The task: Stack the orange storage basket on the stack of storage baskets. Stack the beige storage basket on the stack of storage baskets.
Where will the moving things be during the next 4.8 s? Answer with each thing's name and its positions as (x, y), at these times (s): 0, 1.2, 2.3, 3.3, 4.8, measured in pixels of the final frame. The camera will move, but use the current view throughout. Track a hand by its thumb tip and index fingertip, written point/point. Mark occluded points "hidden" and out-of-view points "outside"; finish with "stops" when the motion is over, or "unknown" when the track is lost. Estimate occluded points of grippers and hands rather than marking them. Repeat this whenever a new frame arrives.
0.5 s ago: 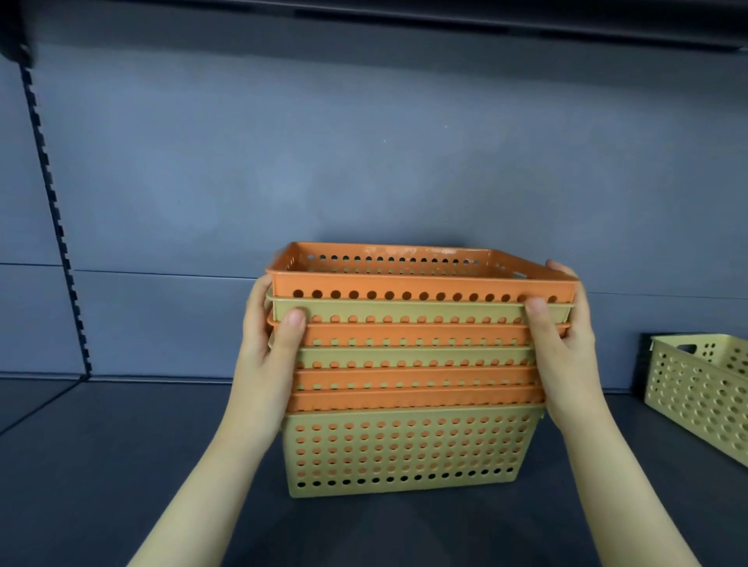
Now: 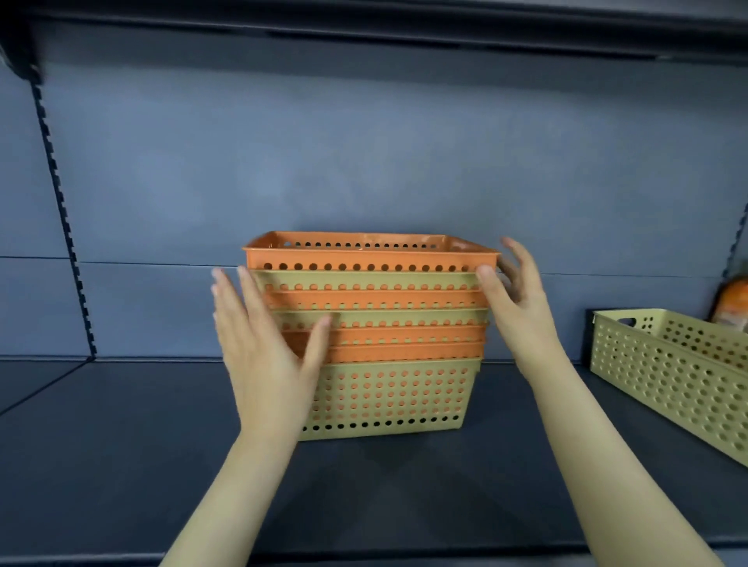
orange perforated storage basket: (372, 256) (372, 256) (372, 256) (372, 256) (359, 271)
beige perforated storage basket: (676, 372) (676, 372) (582, 215) (383, 193) (359, 245)
stack of orange and beige baskets: (372, 353) (372, 353) (372, 353) (372, 353) (356, 359)
left hand: (323, 309)/(245, 265) (716, 377)/(659, 363) (559, 213)/(508, 141) (307, 158)/(249, 87) (259, 319)/(272, 310)
right hand: (479, 264)/(500, 233) outside outside (474, 169)/(528, 127) (440, 327)/(446, 294)

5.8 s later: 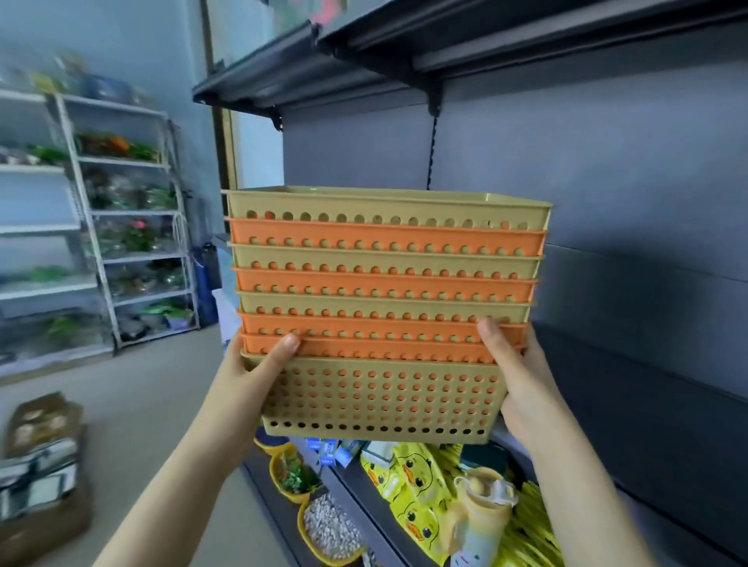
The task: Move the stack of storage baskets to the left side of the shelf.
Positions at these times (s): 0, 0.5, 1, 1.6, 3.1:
orange perforated storage basket: (386, 240) (160, 213) (160, 195) (159, 181) (255, 181)
beige perforated storage basket: (387, 210) (160, 191) (158, 182) (159, 171) (259, 175)
stack of orange and beige baskets: (383, 344) (185, 298) (181, 253) (174, 221) (267, 215)
left hand: (295, 339)/(288, 315) (82, 291)/(86, 275) (120, 247)/(124, 245) (131, 213)/(135, 211) (241, 200)/(253, 200)
right hand: (486, 334)/(477, 297) (214, 272)/(251, 264) (204, 221)/(220, 226) (179, 202)/(200, 207) (248, 198)/(275, 205)

